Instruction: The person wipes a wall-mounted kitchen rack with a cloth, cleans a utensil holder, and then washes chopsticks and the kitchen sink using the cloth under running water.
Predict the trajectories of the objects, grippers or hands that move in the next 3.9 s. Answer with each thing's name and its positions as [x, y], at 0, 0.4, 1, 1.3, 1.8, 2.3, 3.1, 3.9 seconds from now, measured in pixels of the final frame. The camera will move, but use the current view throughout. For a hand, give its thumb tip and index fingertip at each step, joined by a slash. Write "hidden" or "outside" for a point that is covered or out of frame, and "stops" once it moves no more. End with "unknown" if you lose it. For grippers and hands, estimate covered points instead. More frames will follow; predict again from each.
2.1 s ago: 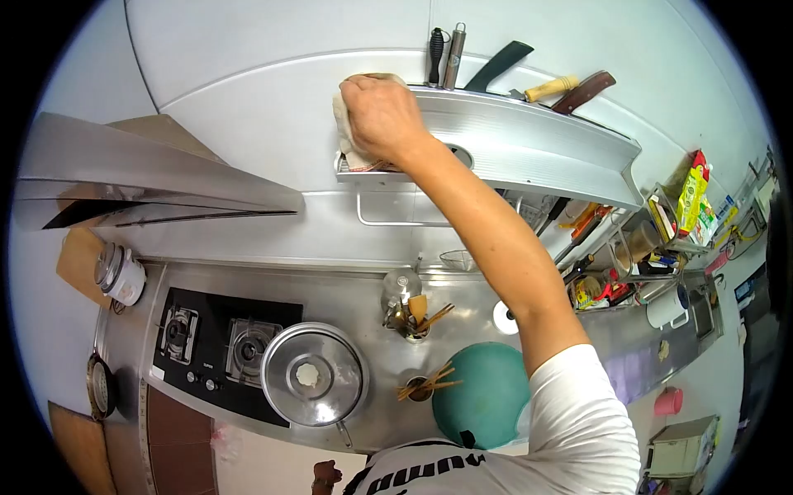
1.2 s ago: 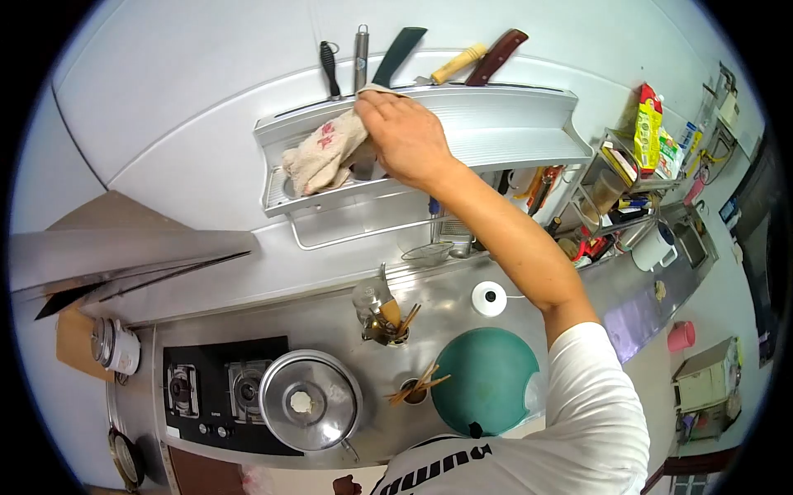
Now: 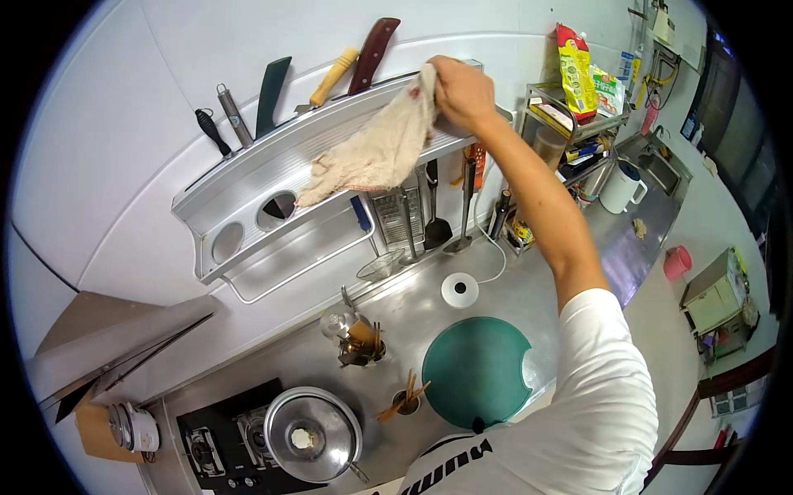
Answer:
beige cleaning cloth: [382, 146] [407, 137] [359, 157] [299, 191] [232, 220] [203, 279] [386, 200] [214, 285]
left hand: [384, 485]/[386, 488] [386, 491]/[385, 494] outside outside outside outside outside outside
right hand: [439, 74]/[434, 68] [456, 75]/[449, 64] [384, 133]/[390, 126] [305, 212]/[308, 175] [230, 213]/[243, 208] [203, 278]/[202, 264] [400, 176]/[393, 167] [224, 283]/[221, 273]

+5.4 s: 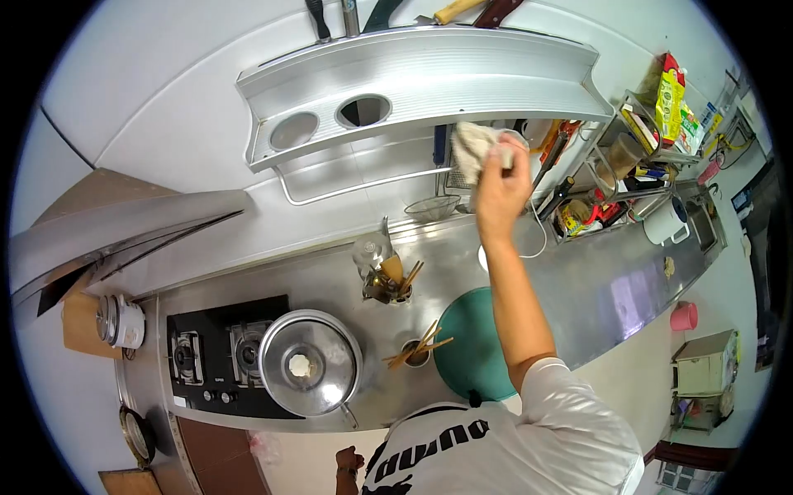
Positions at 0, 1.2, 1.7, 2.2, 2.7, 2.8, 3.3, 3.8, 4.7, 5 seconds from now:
beige cleaning cloth: [475, 148] [543, 146] [487, 199] [385, 199] [278, 230] [286, 241] [325, 174] [315, 170] [498, 281] [510, 293]
left hand: [356, 448]/[355, 455] [356, 445]/[356, 452] [357, 446]/[357, 452] [362, 453]/[360, 457] [365, 455]/[366, 459] [365, 460]/[365, 463] [355, 451]/[357, 455] [351, 449]/[354, 453] [359, 451]/[362, 458] [366, 456]/[369, 463]
right hand: [493, 149]/[496, 144] [578, 127]/[571, 110] [520, 175]/[513, 167] [413, 163]/[403, 162] [296, 188]/[285, 191] [294, 202]/[286, 207] [348, 146]/[327, 140] [335, 121]/[316, 122] [508, 261]/[499, 253] [518, 279]/[513, 266]

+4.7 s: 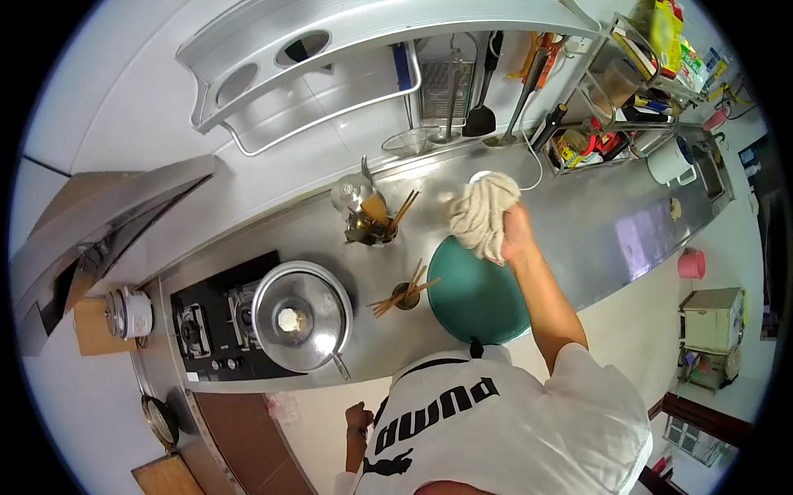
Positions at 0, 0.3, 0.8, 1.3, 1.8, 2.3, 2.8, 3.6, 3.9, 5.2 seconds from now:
beige cleaning cloth: [482, 213] [500, 227] [464, 226] [438, 192] [418, 177] [522, 153] [516, 152] [530, 255] [519, 284] [527, 268]
left hand: [363, 403]/[366, 410] [370, 408]/[373, 415] [381, 419]/[386, 427] [386, 425]/[394, 433] [377, 433]/[375, 443] [372, 425]/[374, 434] [367, 423]/[364, 430] [376, 410]/[372, 414] [374, 395]/[376, 399] [400, 301]/[402, 302]
right hand: [491, 190]/[480, 182] [508, 211]/[501, 198] [473, 252]/[465, 234] [444, 191]/[442, 184] [432, 187]/[423, 178] [511, 156]/[517, 157] [503, 161]/[506, 157] [529, 277]/[529, 266] [508, 320]/[506, 310] [546, 282]/[544, 271]

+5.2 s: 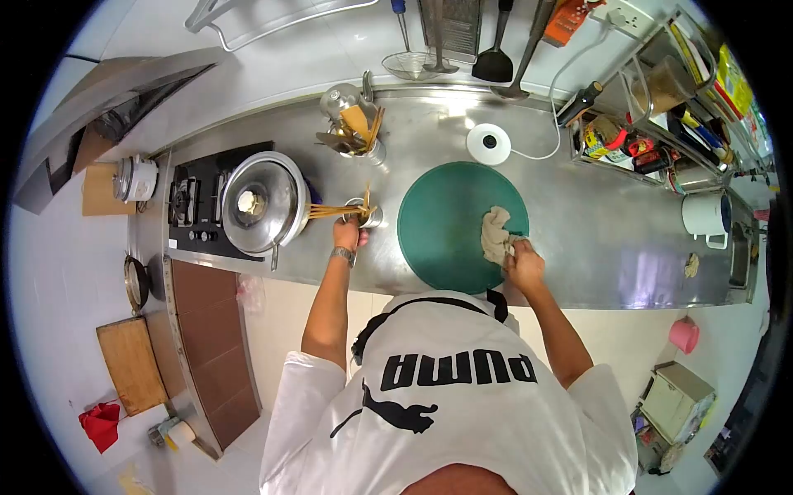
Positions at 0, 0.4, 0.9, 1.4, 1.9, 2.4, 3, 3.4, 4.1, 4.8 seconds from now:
beige cleaning cloth: [497, 235] [481, 226] [415, 198] [420, 204] [414, 184] [429, 224] [424, 174] [413, 200] [417, 211] [416, 146]
perforated metal chopstick holder: [363, 213] [365, 213] [395, 209] [416, 226] [393, 194] [414, 203] [405, 175] [396, 203] [397, 200] [389, 173]
bunch of wooden chopsticks: [339, 209] [330, 219] [356, 210] [374, 207] [358, 178] [386, 164] [373, 110] [347, 181] [351, 158] [346, 141]
left hand: [355, 217]/[358, 219] [357, 217]/[363, 219] [395, 218]/[399, 215] [404, 218]/[408, 224] [386, 197]/[394, 194] [399, 195]/[404, 200] [380, 186]/[388, 185] [376, 202]/[381, 198] [368, 201]/[378, 197] [369, 175]/[379, 175]
right hand: [511, 258]/[514, 246] [494, 222]/[490, 215] [434, 232]/[419, 212] [419, 189]/[409, 186] [412, 223]/[419, 183] [430, 241]/[407, 198] [397, 203]/[424, 143] [403, 234]/[399, 172] [421, 238]/[398, 187] [394, 200]/[412, 146]

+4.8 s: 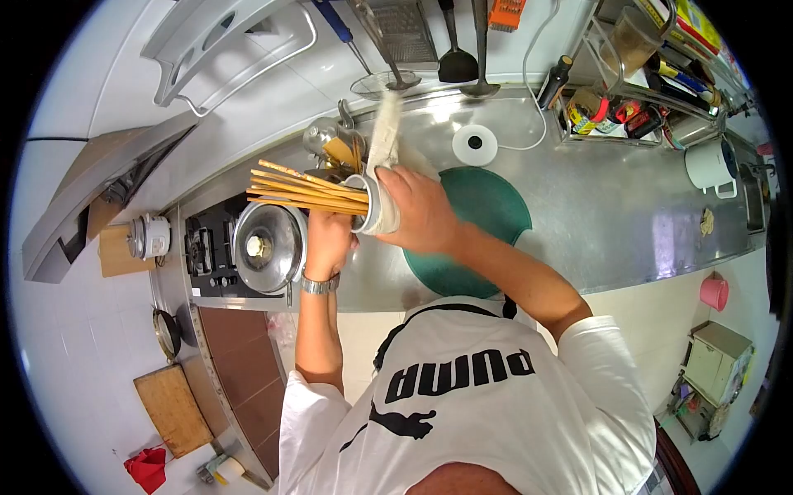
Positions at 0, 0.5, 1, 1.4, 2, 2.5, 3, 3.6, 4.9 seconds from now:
beige cleaning cloth: [384, 173] [399, 249] [405, 200] [382, 202] [409, 188] [436, 170] [384, 189] [393, 220] [380, 244]
perforated metal chopstick holder: [364, 204] [370, 212] [368, 196] [348, 208] [366, 203] [354, 198] [354, 197] [379, 209] [365, 207]
bunch of wooden chopsticks: [309, 191] [302, 182] [290, 190] [261, 180] [266, 193] [258, 196] [294, 183] [344, 152] [394, 141]
left hand: [349, 209]/[358, 207] [343, 212]/[347, 202] [335, 221]/[330, 187] [315, 192]/[319, 181] [319, 200]/[334, 172] [317, 200]/[321, 172] [361, 204]/[350, 183] [368, 199]/[350, 174] [329, 207]/[379, 188]
right hand: [376, 228]/[380, 174] [411, 218]/[373, 191] [402, 220]/[375, 172] [369, 241]/[372, 174] [406, 160]/[393, 157] [441, 152]/[432, 146] [398, 214]/[372, 191] [382, 249]/[369, 190] [371, 245]/[359, 170]

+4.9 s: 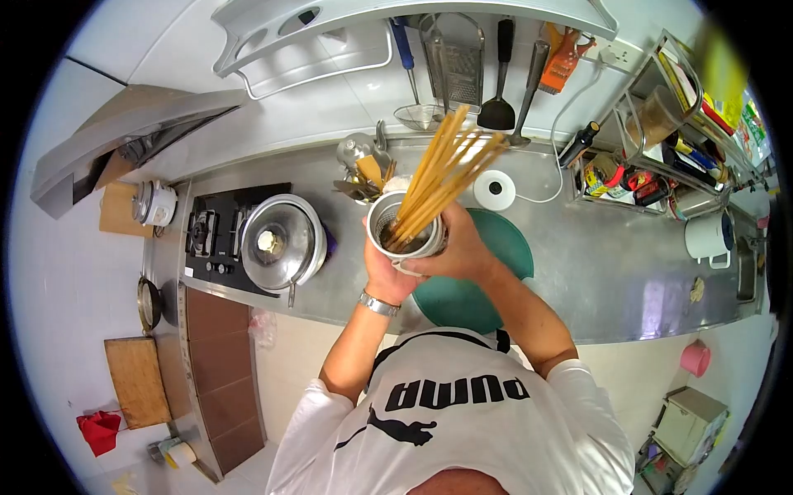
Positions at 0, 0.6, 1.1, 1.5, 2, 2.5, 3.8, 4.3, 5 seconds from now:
beige cleaning cloth: [415, 262] [415, 264] [431, 205] [449, 205] [508, 193] [501, 185] [507, 258] [450, 274] [494, 295]
perforated metal chopstick holder: [404, 226] [411, 223] [428, 243] [435, 228] [487, 217] [478, 215] [426, 234] [437, 276] [459, 278]
bunch of wooden chopsticks: [441, 173] [444, 166] [405, 191] [367, 193] [419, 269] [432, 275] [430, 303] stops
left hand: [365, 219]/[417, 213] [370, 238]/[400, 214] [436, 230]/[402, 188] [362, 180]/[354, 175] [420, 251]/[413, 255] [430, 249]/[410, 247] [402, 230]/[435, 236] [417, 253]/[440, 271] [439, 257]/[454, 269]
right hand: [408, 262]/[410, 192] [410, 258]/[418, 193] [417, 260]/[422, 213] [430, 252]/[446, 209] [472, 240]/[503, 198] [467, 242]/[500, 191] [525, 252]/[520, 230] [478, 292]/[459, 258] [489, 272]/[490, 262]

